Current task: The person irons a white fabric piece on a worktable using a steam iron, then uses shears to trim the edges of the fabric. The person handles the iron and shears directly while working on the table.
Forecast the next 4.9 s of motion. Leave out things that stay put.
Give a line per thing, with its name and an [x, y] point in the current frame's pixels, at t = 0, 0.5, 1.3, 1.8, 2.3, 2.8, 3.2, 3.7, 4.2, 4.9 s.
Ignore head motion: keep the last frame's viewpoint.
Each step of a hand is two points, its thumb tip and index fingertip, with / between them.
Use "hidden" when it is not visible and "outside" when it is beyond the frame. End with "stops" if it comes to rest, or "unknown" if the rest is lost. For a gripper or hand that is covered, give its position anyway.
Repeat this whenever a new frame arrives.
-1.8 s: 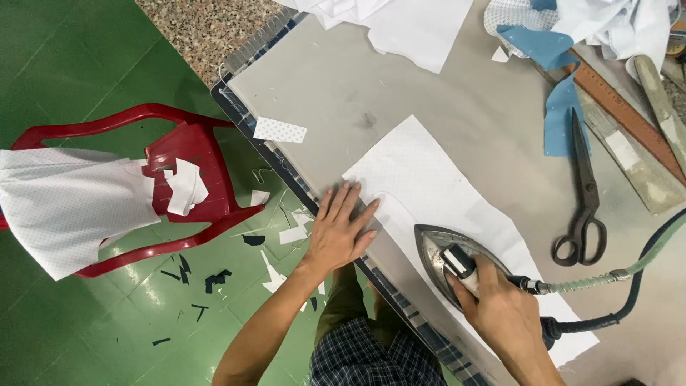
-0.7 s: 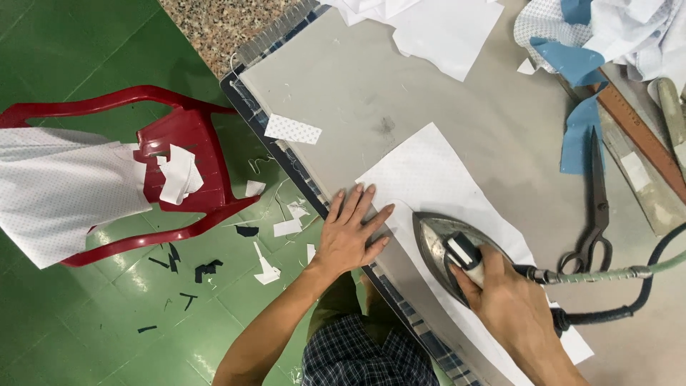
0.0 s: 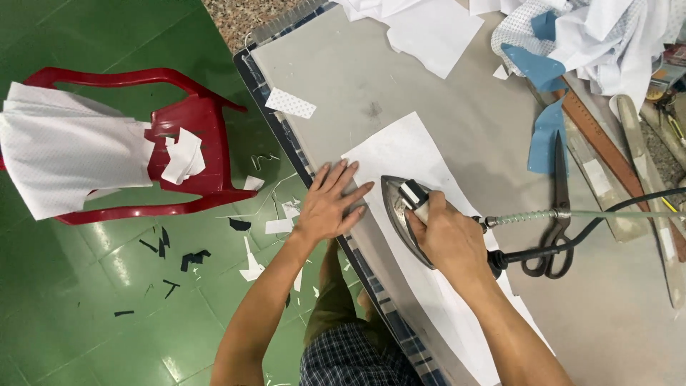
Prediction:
steam iron: [429, 223] [425, 223] [425, 219] [436, 250] [436, 251] [436, 249] [424, 219] [422, 216] stops
left hand: [368, 206]/[375, 184] [364, 205]/[372, 185] [366, 208]/[367, 182] [362, 213]/[359, 188] [371, 218]/[371, 182] [371, 215]/[373, 180] [369, 212]/[371, 181] stops
right hand: [411, 216]/[431, 209] [411, 219]/[430, 209] [407, 219]/[430, 200] [419, 250]/[443, 243] [418, 253]/[444, 239] [419, 254]/[445, 234] [408, 218]/[433, 205] [404, 215]/[428, 202] [405, 214]/[428, 200] [414, 237]/[435, 208]

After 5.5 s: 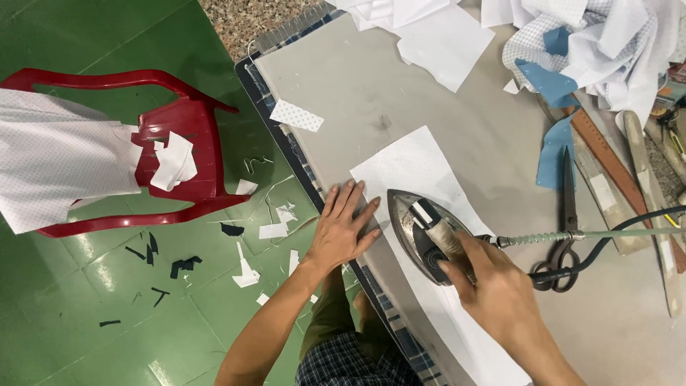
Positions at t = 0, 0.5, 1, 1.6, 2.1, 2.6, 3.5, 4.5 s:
steam iron: [442, 240] [431, 227] [432, 227] [424, 225] [427, 235] [426, 235] [427, 234] [407, 216]
left hand: [381, 230]/[379, 201] [381, 229]/[380, 199] [380, 230]/[381, 199] [428, 320]/[433, 298] unknown
right hand: [446, 269]/[456, 234] [413, 226]/[440, 207] [411, 229]/[439, 207] [400, 224]/[423, 210] [409, 220]/[415, 193] [399, 222]/[419, 205] [398, 218]/[424, 208] [380, 186]/[407, 187]

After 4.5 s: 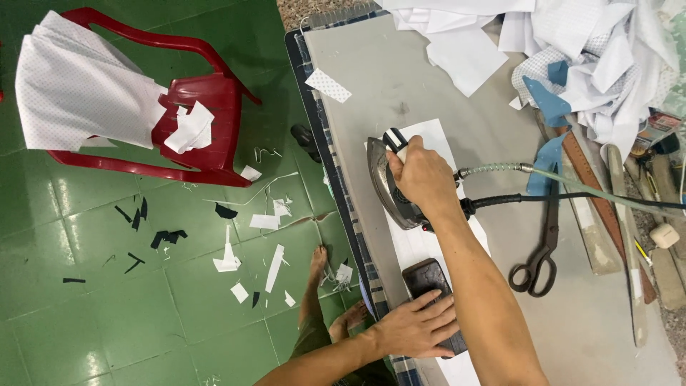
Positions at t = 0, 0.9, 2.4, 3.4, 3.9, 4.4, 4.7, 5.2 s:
steam iron: [408, 184] [406, 187] [396, 157] [400, 175] [404, 171] [409, 167] stops
black rectangular pressing block: [435, 308] [438, 308] [442, 297] [360, 228] [312, 189] [454, 104] [478, 111] [469, 117]
left hand: [456, 357]/[462, 314] [441, 333]/[449, 296] [428, 279]/[420, 243] [424, 337]/[445, 317] [285, 189]/[335, 172] [443, 123]/[472, 101] [468, 133]/[501, 112] [454, 133]/[486, 118]
right hand: [390, 151]/[412, 159] [396, 157]/[409, 143] [377, 129]/[405, 122] [379, 151]/[404, 158] stops

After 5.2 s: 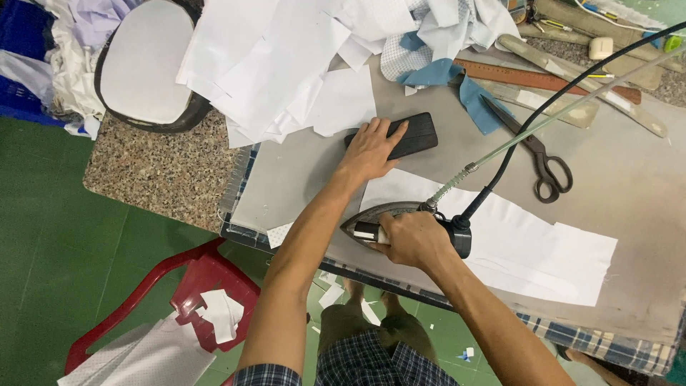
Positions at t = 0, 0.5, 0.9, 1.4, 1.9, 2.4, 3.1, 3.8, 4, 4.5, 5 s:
steam iron: [405, 232] [406, 233] [405, 232] [405, 233] [403, 233] [407, 237] [403, 238] [400, 245] [392, 242] [377, 238] [375, 234]
black rectangular pressing block: [393, 138] [323, 175] [311, 181] [311, 181] [291, 182] [401, 315] [484, 260] [481, 261] [480, 260] [478, 258] [476, 255]
left hand: [397, 159]/[405, 126] [334, 194]/[333, 160] [323, 191]/[315, 168] [328, 196]/[315, 166] [307, 191]/[282, 172] [418, 326]/[392, 311] [487, 268]/[501, 252] [497, 283]/[500, 248] stops
right hand: [376, 249]/[392, 232] [374, 249]/[388, 227] [377, 250]/[392, 230] [375, 249]/[392, 231] [375, 249]/[381, 227] [380, 240]/[376, 222] [374, 244]/[388, 227] [373, 249]/[389, 230] [364, 249]/[380, 230] [347, 246]/[362, 227] [353, 241]/[345, 216]

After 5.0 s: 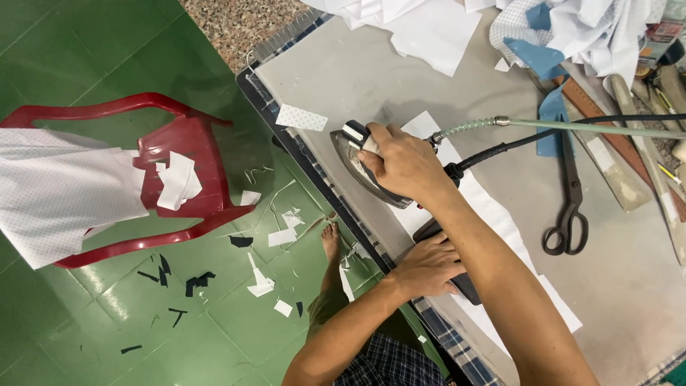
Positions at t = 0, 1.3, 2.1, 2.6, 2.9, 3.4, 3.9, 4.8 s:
steam iron: [387, 166] [388, 167] [382, 143] [507, 242] [460, 245] [465, 261] [477, 267] [470, 267]
black rectangular pressing block: [451, 262] [453, 264] [423, 252] [362, 165] [346, 144] [368, 162] [375, 102] [390, 75]
left hand: [455, 294]/[479, 269] [456, 293]/[470, 270] [439, 267]/[446, 255] [351, 187]/[389, 163] [337, 171]/[374, 143] [356, 188]/[392, 165] [379, 127]/[396, 95] [400, 101]/[412, 63]
right hand: [364, 157]/[371, 132] [355, 159]/[382, 148] [344, 137]/[374, 127] [473, 235]/[503, 218] [427, 243]/[448, 229] [442, 249]/[463, 249] [444, 259]/[471, 257] [449, 264]/[467, 258]

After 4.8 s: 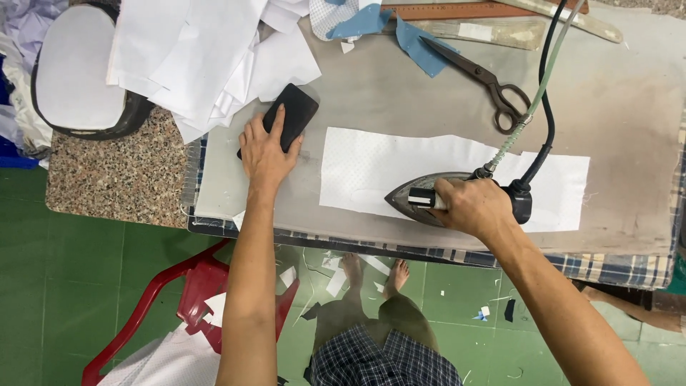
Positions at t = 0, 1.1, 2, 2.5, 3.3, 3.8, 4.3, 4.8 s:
steam iron: [456, 200] [454, 199] [478, 205] [507, 209] [513, 211] stops
black rectangular pressing block: [279, 124] [277, 125] [337, 190] stops
left hand: [301, 136]/[282, 106] [302, 136]/[282, 106] [397, 220]/[389, 196] [614, 245]/[587, 231] [589, 221]/[561, 215] [611, 224]/[594, 235] [611, 227]/[560, 215] [609, 227]/[564, 215]
right hand: [440, 212]/[447, 196] [437, 213]/[444, 195] [452, 217]/[461, 198] [481, 216]/[487, 198] [496, 217]/[482, 196] [486, 215]/[485, 199] [482, 217]/[487, 200] [482, 217]/[491, 201]

